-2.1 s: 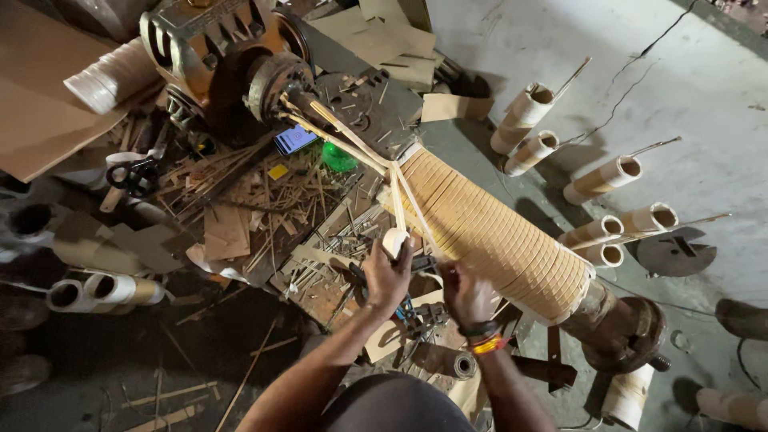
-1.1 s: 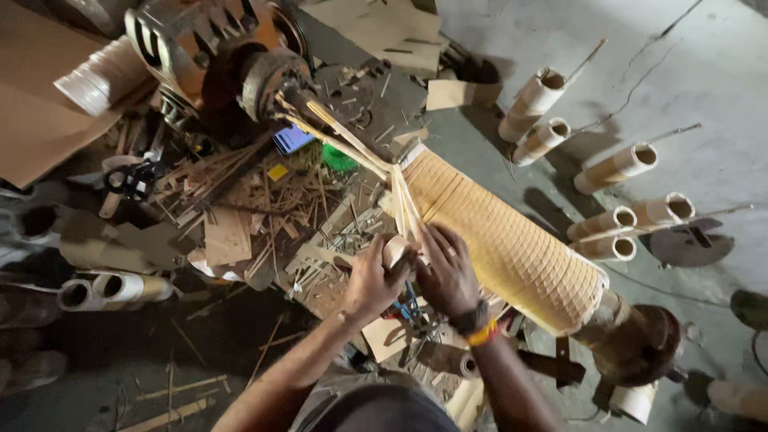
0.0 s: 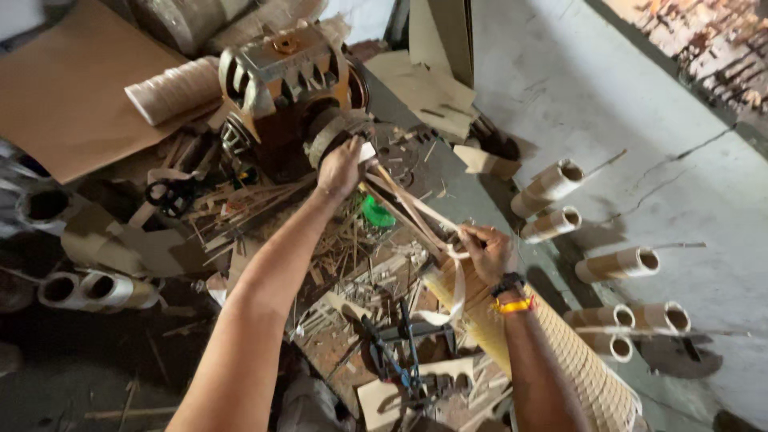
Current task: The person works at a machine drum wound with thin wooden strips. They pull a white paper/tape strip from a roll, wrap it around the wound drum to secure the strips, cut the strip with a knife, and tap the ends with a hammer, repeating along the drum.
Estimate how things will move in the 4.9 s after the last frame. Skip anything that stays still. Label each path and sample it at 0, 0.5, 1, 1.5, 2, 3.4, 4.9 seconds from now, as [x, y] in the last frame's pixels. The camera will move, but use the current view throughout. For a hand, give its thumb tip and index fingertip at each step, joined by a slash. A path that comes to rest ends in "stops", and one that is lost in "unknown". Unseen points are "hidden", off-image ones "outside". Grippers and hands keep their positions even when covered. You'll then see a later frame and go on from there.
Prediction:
roll of white tape: [365, 152] [378, 276] [404, 313] [384, 373] [401, 382] [329, 185] [380, 390]
left hand: [366, 147]/[366, 142] [380, 272]/[383, 266] [419, 319]/[413, 311] [399, 377]/[399, 370] [413, 392]/[401, 365] [346, 186]/[342, 179] [384, 405]/[375, 376]
right hand: [462, 233]/[461, 225] [458, 245]/[458, 241] [455, 237]/[458, 235] [451, 257]/[458, 255] [446, 289]/[448, 272] [458, 235]/[453, 229] [452, 236]/[467, 242]

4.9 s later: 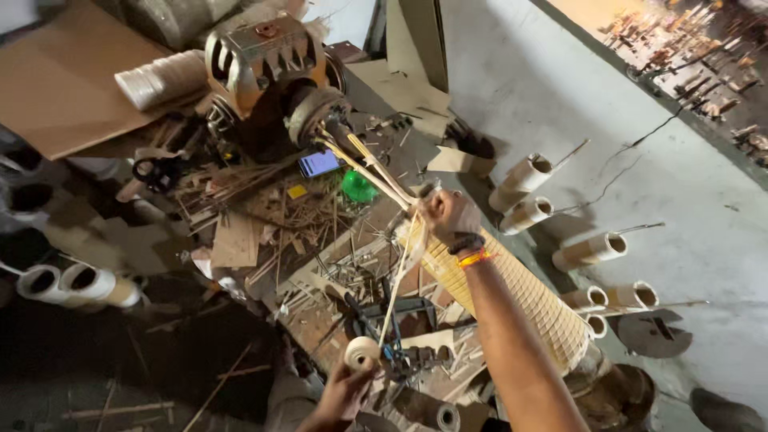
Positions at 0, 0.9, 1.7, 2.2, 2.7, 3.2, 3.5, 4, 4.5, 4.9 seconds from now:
roll of white tape: [361, 354] [303, 122] [353, 253] [376, 282] [348, 333] [361, 330] [352, 322] [331, 327] [294, 364] [305, 379]
left hand: [365, 366]/[357, 343] [300, 123]/[310, 115] [363, 251]/[368, 255] [387, 289]/[382, 283] [366, 339]/[361, 326] [370, 337]/[369, 333] [364, 329]/[363, 324] [337, 330]/[339, 323] [289, 360]/[301, 363] [309, 392]/[293, 365]
right hand: [423, 203]/[438, 209] [438, 198]/[438, 198] [429, 210]/[428, 207] [426, 198]/[429, 194] [427, 197]/[430, 193] [417, 203]/[431, 204] [423, 207]/[433, 211] [413, 261]/[422, 270] [325, 372]/[327, 342] [318, 381]/[313, 367]

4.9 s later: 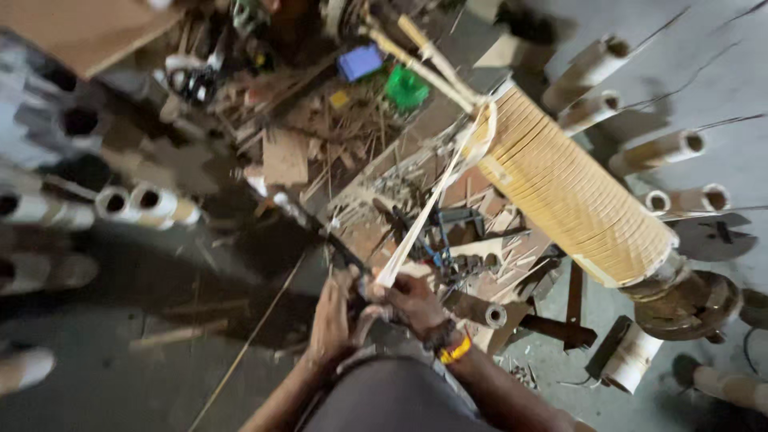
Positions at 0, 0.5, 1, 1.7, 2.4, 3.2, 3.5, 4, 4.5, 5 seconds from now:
roll of white tape: [370, 288] [374, 287] [371, 272] [366, 280] [374, 278] [363, 266] [367, 271] [363, 263] [360, 251] [337, 255]
left hand: [377, 300]/[358, 276] [360, 289]/[359, 283] [367, 276]/[374, 281] [354, 283]/[368, 279] [359, 277]/[369, 280] [360, 273]/[361, 247] [371, 285]/[367, 251] [354, 275]/[355, 250] [349, 255]/[356, 232] [350, 268]/[335, 248]
right hand: [381, 289]/[374, 277] [380, 284]/[375, 273] [386, 289]/[377, 260] [378, 292]/[366, 258] [392, 284]/[376, 260] [400, 286]/[365, 241] [408, 219]/[392, 215] [387, 239]/[378, 237] [380, 234]/[373, 230] [396, 216]/[385, 214]

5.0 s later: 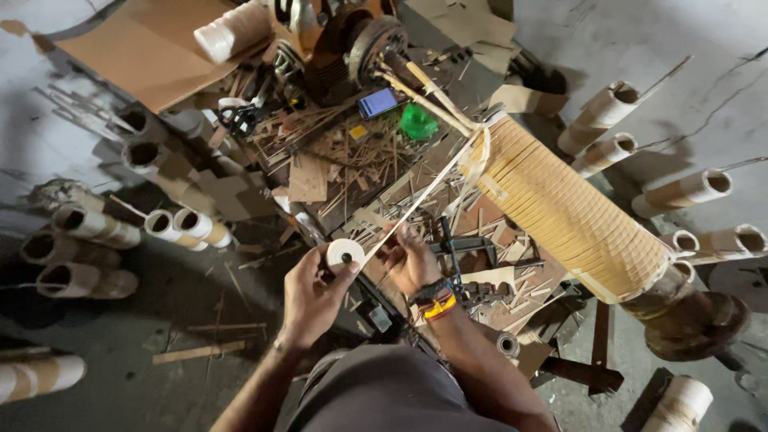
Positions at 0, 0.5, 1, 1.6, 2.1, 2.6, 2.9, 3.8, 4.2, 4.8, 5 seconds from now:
roll of white tape: [344, 257] [367, 271] [377, 281] [365, 277] [359, 278] [358, 289] [362, 290] [378, 285] [366, 291] stops
left hand: [355, 269]/[344, 252] [378, 282]/[361, 258] [385, 292]/[366, 263] [374, 282]/[364, 271] [353, 274]/[359, 259] [355, 276]/[366, 286] [354, 278]/[361, 296] [377, 307]/[377, 270] [377, 289]/[374, 266] stops
right hand: [403, 230]/[393, 229] [450, 169]/[449, 172] [466, 164]/[465, 167] [472, 161]/[468, 164] [469, 153]/[467, 160] [437, 196]/[439, 198] [384, 268]/[378, 267] [397, 269]/[377, 268] [453, 167]/[444, 163] [462, 145]/[462, 140] [458, 144]/[460, 143]

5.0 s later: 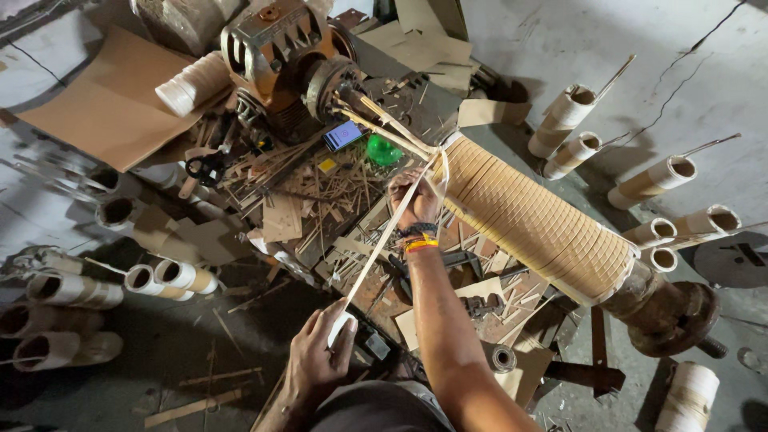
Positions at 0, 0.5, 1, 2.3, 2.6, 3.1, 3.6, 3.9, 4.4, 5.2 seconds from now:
roll of white tape: [341, 329] [339, 329] [327, 328] [356, 326] [355, 331] [360, 333] [361, 337] stops
left hand: [352, 323]/[345, 298] [349, 323]/[341, 300] [326, 318]/[333, 311] [346, 314]/[360, 324] [360, 337]/[350, 317] [370, 334]/[357, 329] [375, 337]/[363, 329] [377, 340]/[362, 335] stops
right hand: [420, 169]/[422, 167] [425, 169]/[422, 169] [430, 169]/[418, 175] [356, 318]/[360, 319] [364, 320]/[364, 321] [437, 229]/[449, 223] [418, 254]/[423, 261] [416, 300]/[412, 299] [420, 258]/[432, 258] [428, 224]/[415, 224]

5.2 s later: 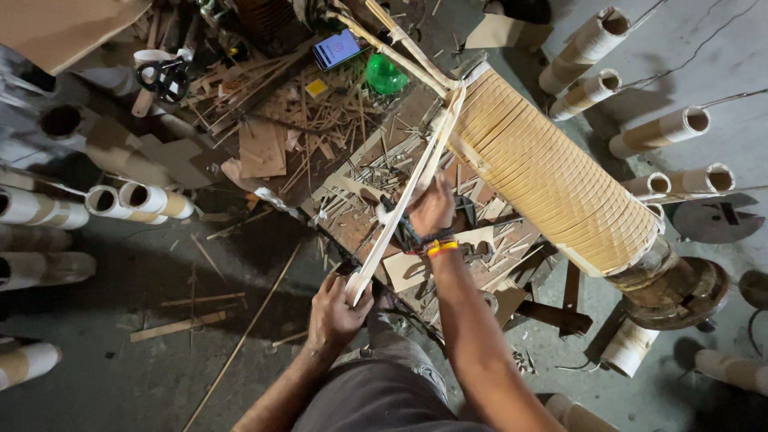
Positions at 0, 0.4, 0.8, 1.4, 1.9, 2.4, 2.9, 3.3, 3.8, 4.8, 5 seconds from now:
roll of white tape: [356, 289] [358, 288] [370, 304] [383, 302] [390, 299] [388, 316] [390, 320] [393, 298] [382, 294] [376, 257] [382, 243]
left hand: [369, 289]/[355, 285] [372, 288]/[352, 286] [380, 305]/[363, 305] [389, 315]/[374, 292] [377, 318]/[381, 293] [375, 316]/[366, 307] [421, 198]/[428, 215] [424, 193]/[424, 207] [438, 199]/[437, 215] [454, 150]/[454, 165] [462, 148]/[453, 163]
right hand: [433, 169]/[417, 166] [401, 223]/[397, 228] [386, 280]/[379, 273] [395, 303]/[377, 285] [398, 280]/[384, 285] [399, 293]/[386, 299] [395, 294]/[381, 303] [396, 270]/[383, 281] [396, 283]/[381, 293] [393, 243]/[379, 251] [400, 228]/[385, 235]

